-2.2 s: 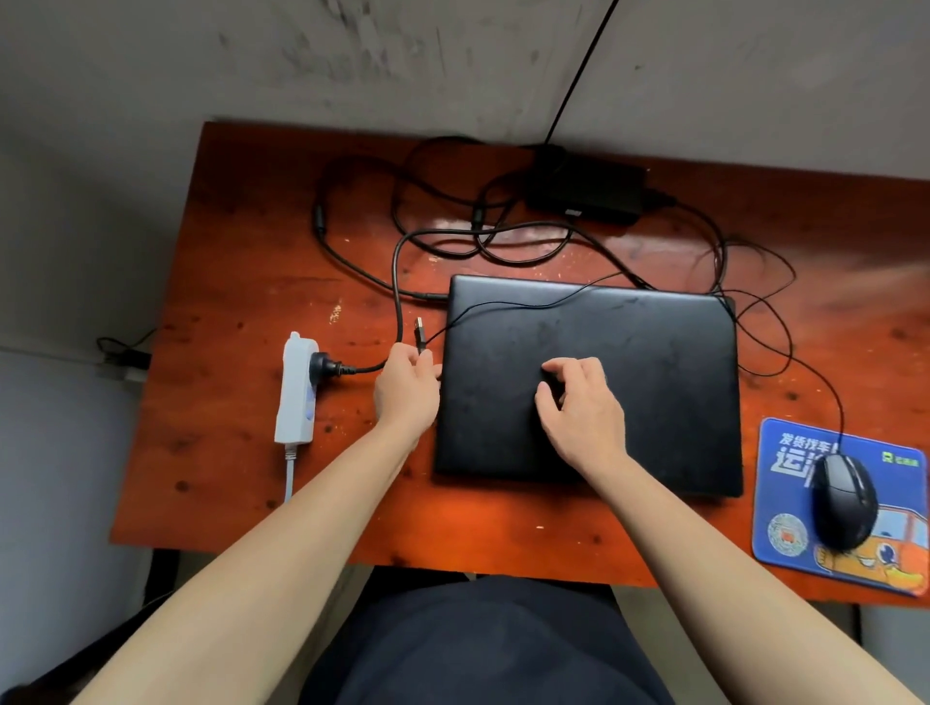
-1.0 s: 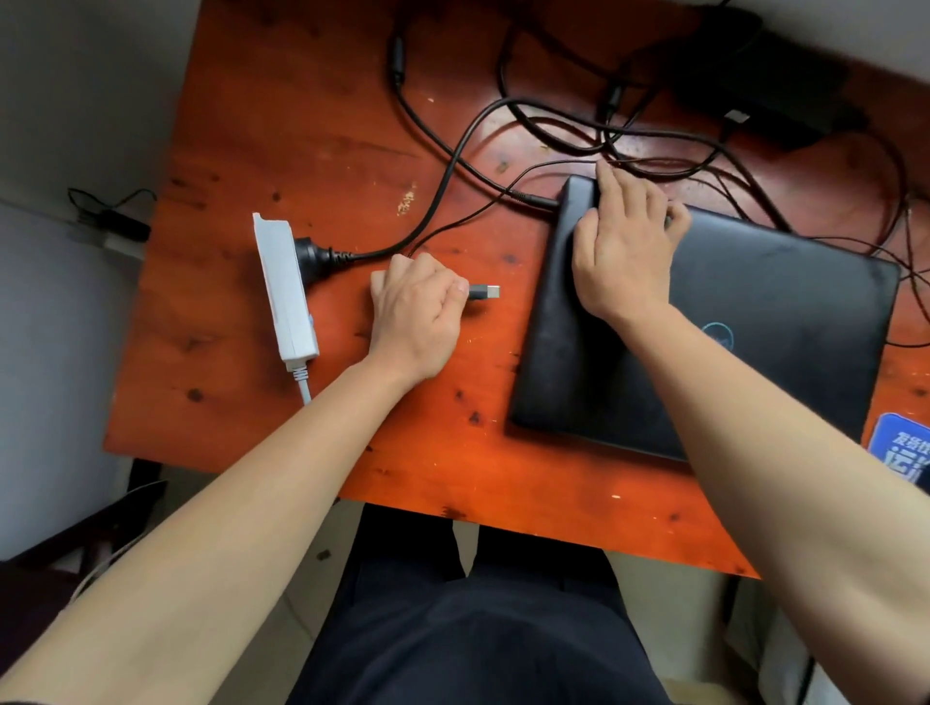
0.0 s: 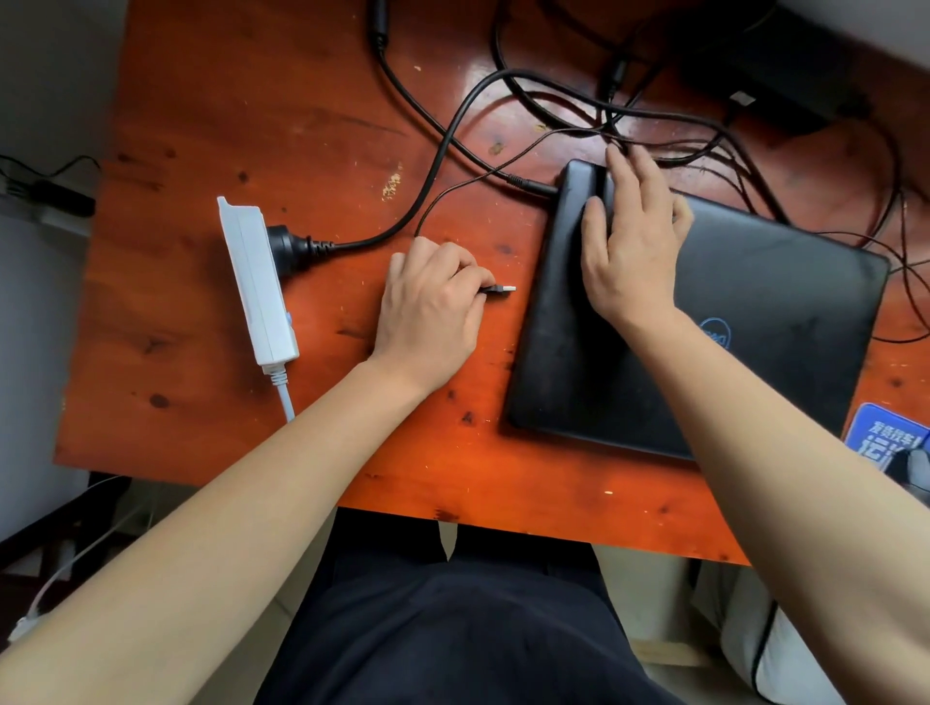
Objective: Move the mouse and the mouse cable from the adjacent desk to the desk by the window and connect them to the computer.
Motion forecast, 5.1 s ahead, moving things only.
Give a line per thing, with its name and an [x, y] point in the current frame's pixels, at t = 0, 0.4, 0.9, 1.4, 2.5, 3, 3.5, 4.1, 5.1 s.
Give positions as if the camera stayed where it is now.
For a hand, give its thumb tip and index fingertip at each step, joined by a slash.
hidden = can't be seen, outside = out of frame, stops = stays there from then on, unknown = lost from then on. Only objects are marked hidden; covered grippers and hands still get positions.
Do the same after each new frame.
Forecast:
black mouse cable with USB plug: [496, 289] [510, 310] [505, 306] [511, 290] [526, 289] [518, 285] [507, 275] [518, 280] [529, 283]
left hand: [479, 290]/[483, 279] [492, 308]/[493, 298] [488, 301]/[485, 301] [490, 290]/[492, 290] [509, 284]/[516, 279] [505, 283]/[505, 271] [495, 261]/[485, 254] [504, 278]/[503, 264] [517, 279]/[514, 275]
right hand: [601, 200]/[621, 153] [607, 265]/[637, 224] stops

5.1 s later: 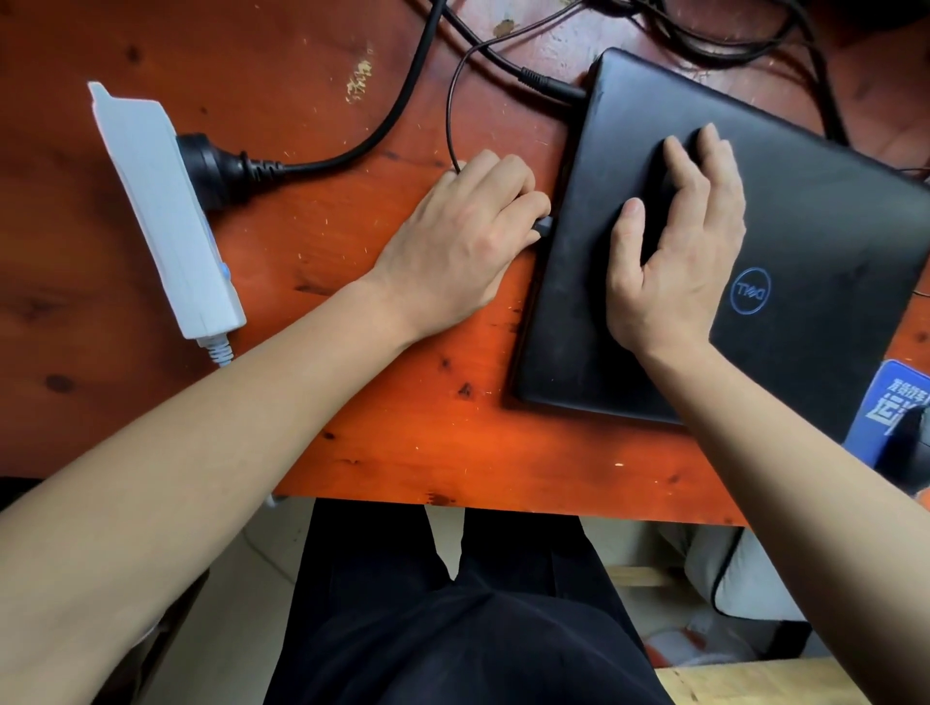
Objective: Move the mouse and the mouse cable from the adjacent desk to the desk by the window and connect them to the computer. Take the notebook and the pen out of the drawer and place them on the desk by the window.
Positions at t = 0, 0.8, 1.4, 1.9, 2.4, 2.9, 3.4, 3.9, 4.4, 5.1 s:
left hand: [529, 220]/[523, 214] [663, 25]/outside unknown
right hand: [640, 206]/[680, 146] [884, 181]/outside unknown

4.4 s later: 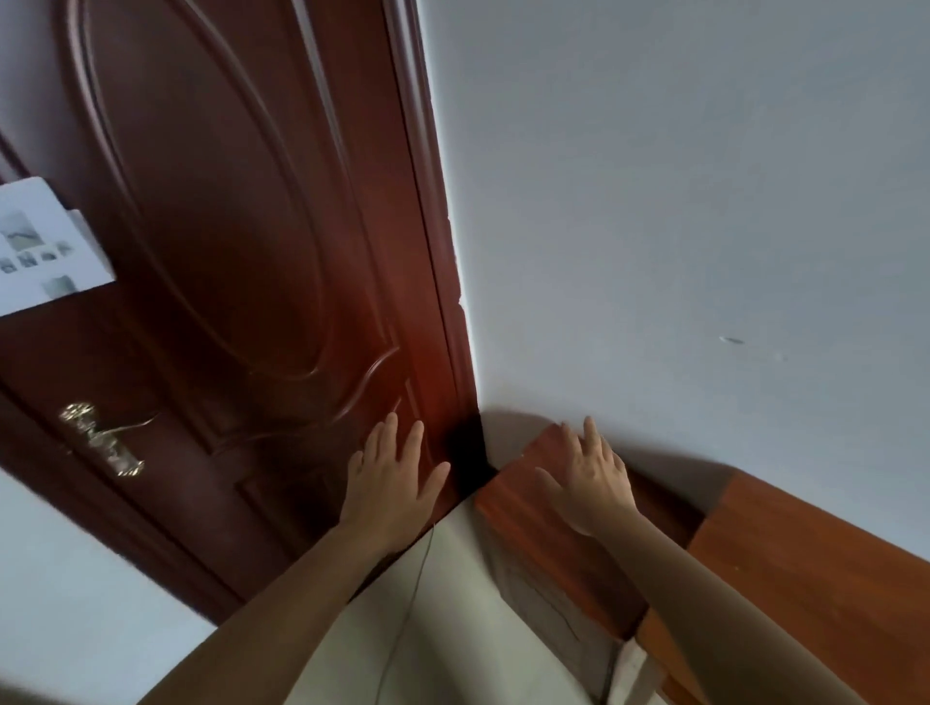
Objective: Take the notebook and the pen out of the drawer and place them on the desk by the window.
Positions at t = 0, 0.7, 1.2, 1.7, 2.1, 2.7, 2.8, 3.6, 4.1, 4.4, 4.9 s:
wooden drawer: hidden hidden hidden [533, 569] [534, 575] [525, 583] [525, 583] [519, 600] stops
left hand: [444, 461]/[416, 419] [516, 363]/[512, 343] [499, 484]/[489, 466] [498, 538]/[489, 518] [492, 537]/[488, 529] [460, 564]/[461, 546] [468, 571]/[463, 548] [466, 587]/[474, 586] [460, 594]/[469, 589] [457, 591]/[457, 596] [458, 577]/[461, 586]
right hand: [535, 463]/[568, 419] [594, 427]/[644, 421] [540, 566]/[575, 591] [569, 632]/[604, 640] [580, 627]/[613, 635] [548, 640]/[576, 660] [547, 638]/[569, 655] [537, 669]/[538, 676] [531, 654]/[536, 652] [514, 619]/[524, 610] [496, 614]/[507, 626]

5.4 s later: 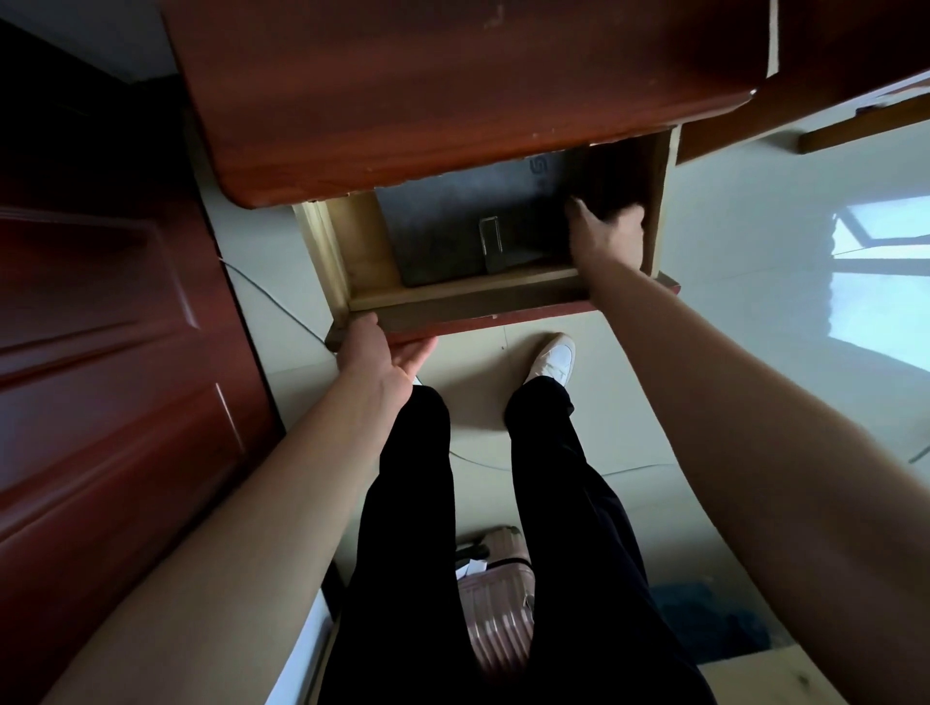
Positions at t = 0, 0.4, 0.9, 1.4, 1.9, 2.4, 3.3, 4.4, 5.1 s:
wooden drawer: [494, 250] [490, 248] [485, 255] [461, 239] [484, 247] [499, 233] hidden hidden hidden
gray ring-bound notebook: [477, 215] [485, 213] [528, 247] [639, 271] [570, 76] [546, 5] [546, 5] outside hidden
black and clear pen: [529, 272] [577, 263] [656, 246] [795, 290] [782, 96] [720, 276] [703, 147] hidden hidden
left hand: [386, 310]/[395, 322] [375, 316]/[393, 324] [344, 330]/[388, 306] [338, 301]/[351, 285] [343, 305]/[351, 279] [341, 303]/[367, 283] [335, 120]/[383, 166] unknown
right hand: [572, 199]/[613, 208] [538, 203]/[591, 198] [623, 252]/[613, 279] [779, 294]/[736, 327] [739, 95]/[689, 119] [717, 254]/[676, 255] [718, 105]/[656, 95] unknown

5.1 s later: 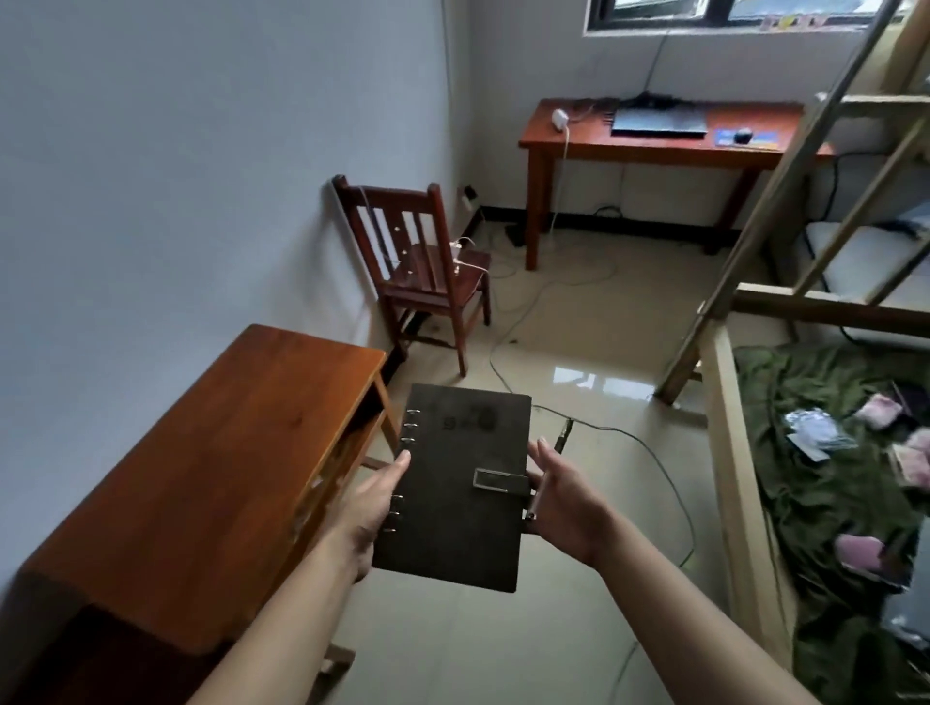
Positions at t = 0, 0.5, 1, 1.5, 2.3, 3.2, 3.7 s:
gray ring-bound notebook: [456, 486] [516, 334] [578, 238] [623, 161] [693, 99] [776, 90] [773, 106]
black and clear pen: [552, 458] [585, 317] [640, 226] [673, 148] [737, 95] [819, 78] [808, 97]
left hand: [413, 455]/[432, 476] [464, 278]/[486, 310] [553, 186]/[557, 221] [590, 114]/[603, 145] [678, 66]/[685, 91] [750, 71]/[757, 91] [748, 87]/[751, 107]
right hand: [538, 438]/[498, 438] [574, 301]/[545, 310] [634, 215]/[607, 219] [665, 140]/[649, 142] [729, 94]/[721, 92] [810, 77]/[799, 80] [799, 95]/[788, 100]

